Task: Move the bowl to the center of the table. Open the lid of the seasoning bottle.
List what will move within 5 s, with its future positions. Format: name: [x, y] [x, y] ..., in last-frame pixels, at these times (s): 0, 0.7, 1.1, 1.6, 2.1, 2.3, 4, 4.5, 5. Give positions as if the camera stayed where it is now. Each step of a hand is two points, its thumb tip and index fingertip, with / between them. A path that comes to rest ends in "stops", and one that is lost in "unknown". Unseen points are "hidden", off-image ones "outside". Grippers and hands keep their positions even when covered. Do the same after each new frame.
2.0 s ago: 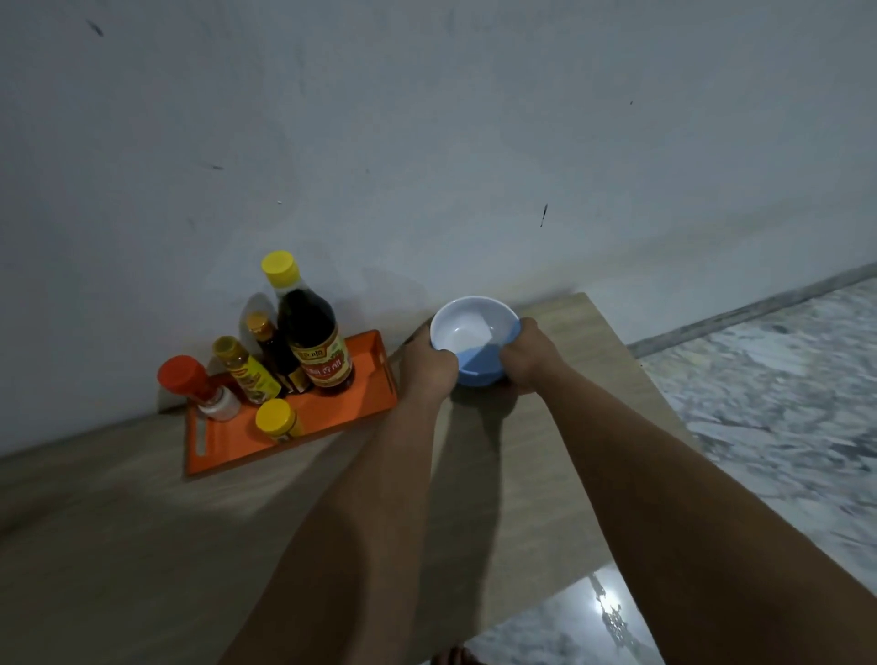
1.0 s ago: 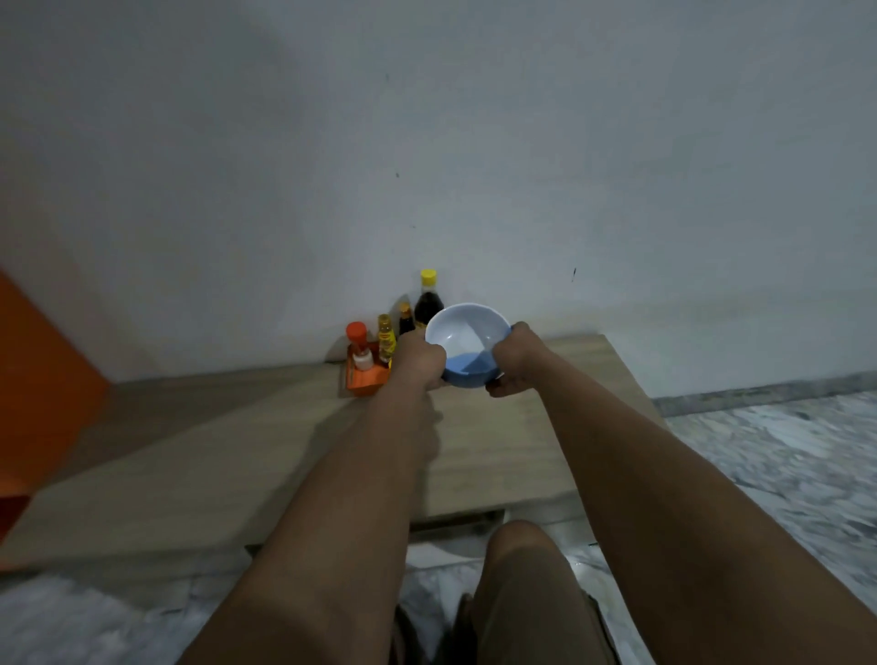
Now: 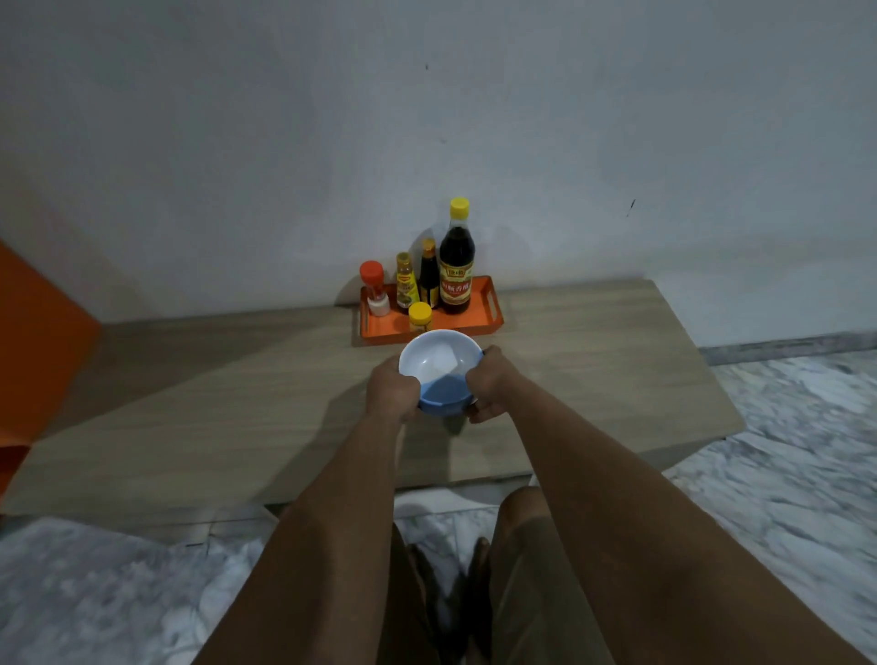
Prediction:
blue and white bowl: [441, 370] [442, 391] stops
clear seasoning shaker with red label: [377, 298] [377, 298] [377, 298] [377, 298] [367, 297] [367, 281] hidden [434, 285] [435, 274]
red bottle cap: [371, 271] [371, 271] [371, 271] [371, 271] [362, 259] [357, 253] hidden hidden [438, 257]
left hand: [410, 388]/[411, 362] [416, 403]/[408, 381] [381, 329]/[385, 325] [374, 281]/[363, 288] [371, 291]/[373, 293] [373, 278]/[373, 283] unknown
right hand: [466, 379]/[480, 367] [459, 398]/[479, 383] [444, 296]/[448, 293] [366, 249]/[358, 231] [370, 273]/[364, 263] [365, 257]/[362, 246] [388, 232]/[445, 234] [393, 206]/[450, 241] [380, 222]/[427, 199]

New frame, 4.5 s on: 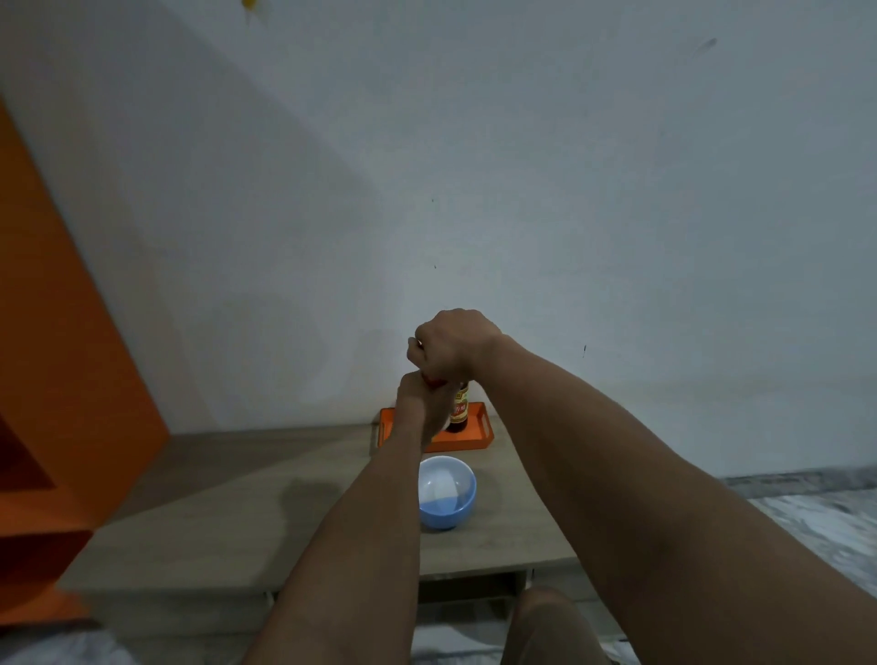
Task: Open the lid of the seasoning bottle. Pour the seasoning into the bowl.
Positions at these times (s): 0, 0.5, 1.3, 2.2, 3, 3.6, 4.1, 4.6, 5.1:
clear seasoning shaker with red label: [434, 388] [435, 383] [429, 389] [421, 388] [428, 412] [398, 421] [351, 447] [353, 447] [405, 394]
red bottle cap: hidden [435, 365] [432, 370] [429, 361] hidden hidden [378, 469] [378, 480] [378, 480]
left hand: [451, 379]/[447, 399] [451, 382]/[446, 382] [443, 397]/[440, 395] [436, 398]/[429, 393] [446, 416]/[438, 411] [411, 421]/[400, 411] [365, 446]/[358, 448] [365, 448]/[360, 449] [413, 421]/[404, 393]
right hand: [412, 336]/[442, 355] [404, 344]/[430, 334] [413, 365]/[418, 344] [415, 355]/[426, 345] [479, 403]/[489, 396] [437, 445]/[435, 433] [381, 470]/[380, 457] [377, 432]/[374, 431] [400, 397]/[408, 395]

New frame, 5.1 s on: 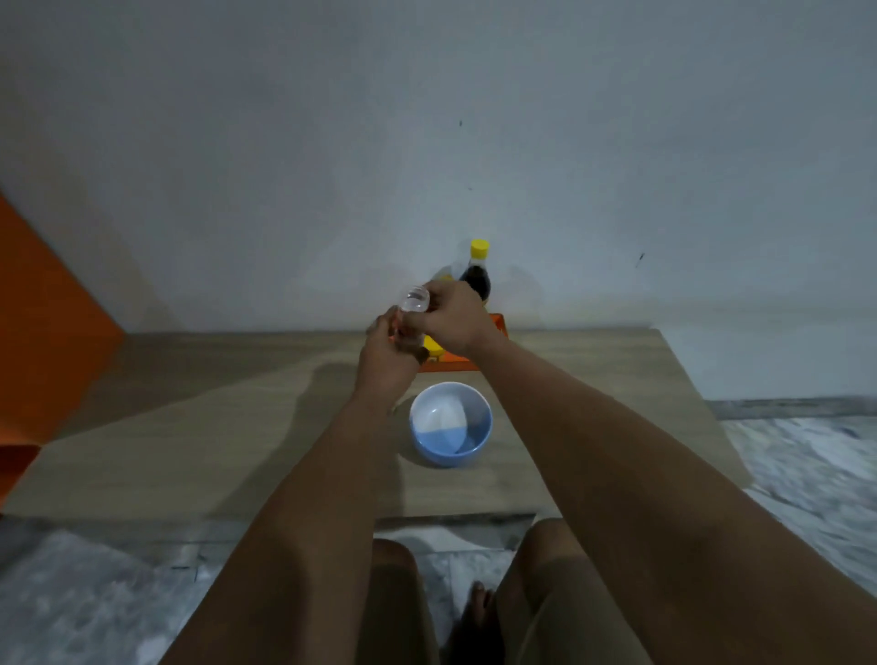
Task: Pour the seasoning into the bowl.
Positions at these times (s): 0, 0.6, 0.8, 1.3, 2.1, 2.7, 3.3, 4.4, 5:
clear seasoning shaker with red label: [411, 313] [490, 385] [494, 402] [483, 407] [475, 405] [468, 404] [476, 415] [462, 388] [473, 384]
left hand: [421, 349]/[410, 310] [420, 408]/[410, 383] [420, 417]/[410, 390] [415, 435]/[427, 404] stops
right hand: [405, 319]/[416, 316] [475, 397]/[481, 376] [480, 414]/[481, 385] [473, 416]/[482, 365] [468, 419]/[475, 366] [460, 415]/[464, 354] [467, 425]/[473, 364] [454, 398]/[459, 339] [466, 396]/[470, 352]

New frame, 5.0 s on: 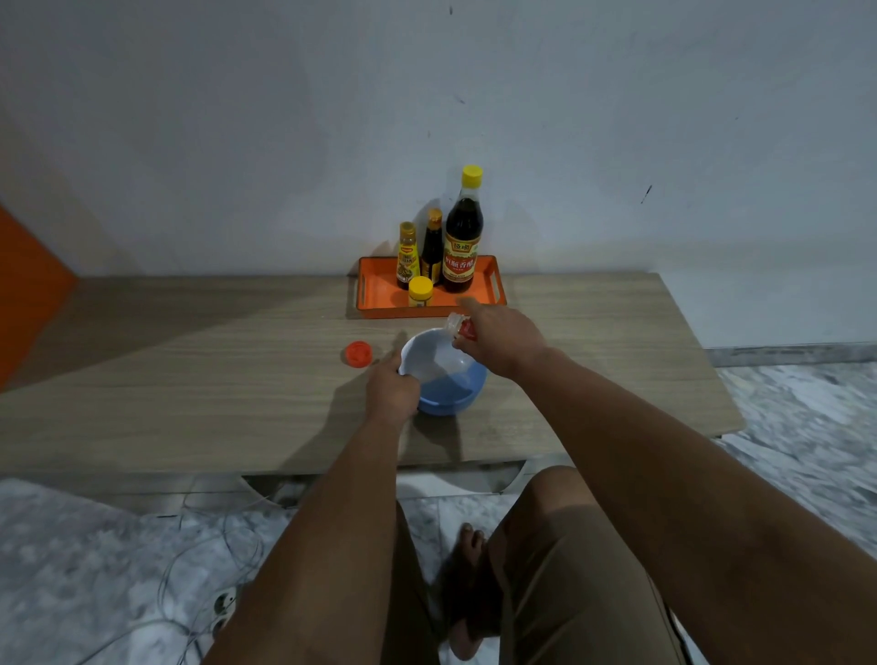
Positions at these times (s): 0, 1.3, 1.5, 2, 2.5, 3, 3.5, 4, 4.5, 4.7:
clear seasoning shaker with red label: [463, 328] [485, 347] [477, 348] [465, 344] [476, 343] [481, 354] [486, 358] [475, 369] [460, 375] [451, 366]
right hand: [456, 340]/[460, 293] [470, 353]/[473, 316] [462, 355]/[478, 289] [453, 350]/[461, 308] [465, 347]/[472, 304] [470, 359]/[481, 304] [477, 364]/[489, 305] [465, 374]/[470, 335] [450, 382]/[454, 327] [444, 375]/[448, 330]

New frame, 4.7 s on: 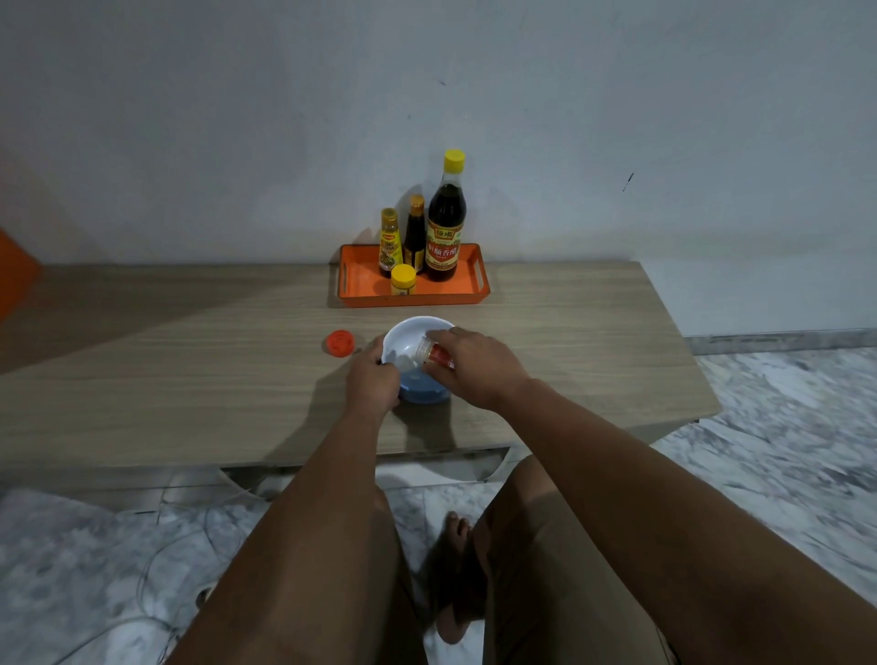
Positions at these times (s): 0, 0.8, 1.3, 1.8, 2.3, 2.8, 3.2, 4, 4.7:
clear seasoning shaker with red label: [434, 354] [424, 337] [434, 339] [454, 343] [460, 350] [456, 345] [453, 348] [456, 335] [442, 326]
right hand: [427, 363]/[431, 318] [412, 347]/[418, 292] [422, 347]/[427, 298] [440, 347]/[450, 286] [450, 354]/[454, 317] [446, 352]/[452, 308] [443, 354]/[447, 313] [447, 341]/[455, 301] [430, 332]/[440, 273]

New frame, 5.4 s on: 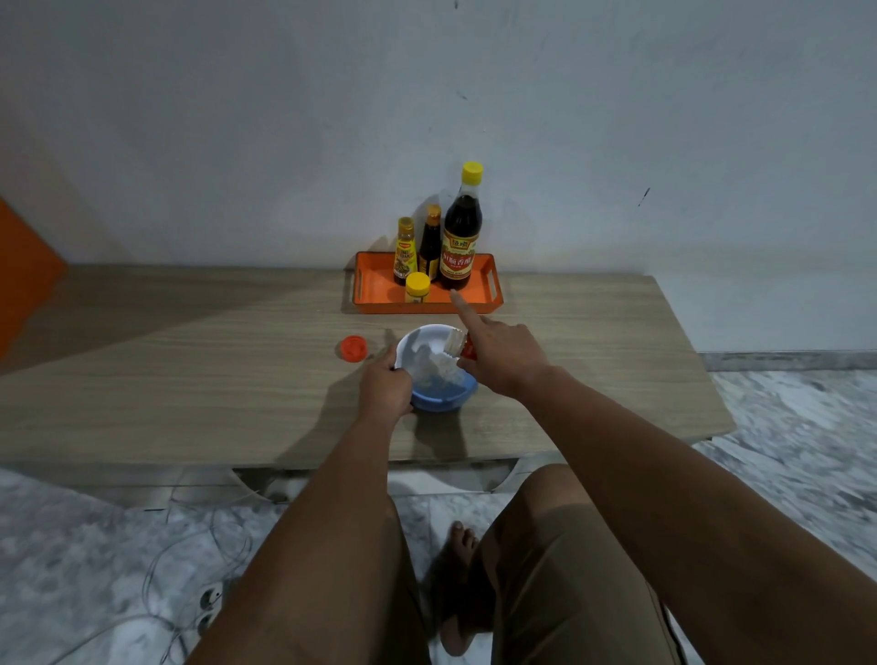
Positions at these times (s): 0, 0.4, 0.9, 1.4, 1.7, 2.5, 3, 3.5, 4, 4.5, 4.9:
clear seasoning shaker with red label: [465, 347] [469, 352] [468, 352] [467, 352] [471, 354] [470, 348] [458, 335] [455, 350] [467, 360] [475, 361] [478, 359]
right hand: [458, 361]/[457, 295] [465, 365]/[460, 298] [464, 364]/[461, 289] [465, 366]/[462, 295] [470, 364]/[467, 315] [466, 363]/[465, 291] [454, 348]/[453, 275] [451, 363]/[445, 292] [464, 375]/[456, 305] [473, 375]/[462, 320] [476, 369]/[467, 305]

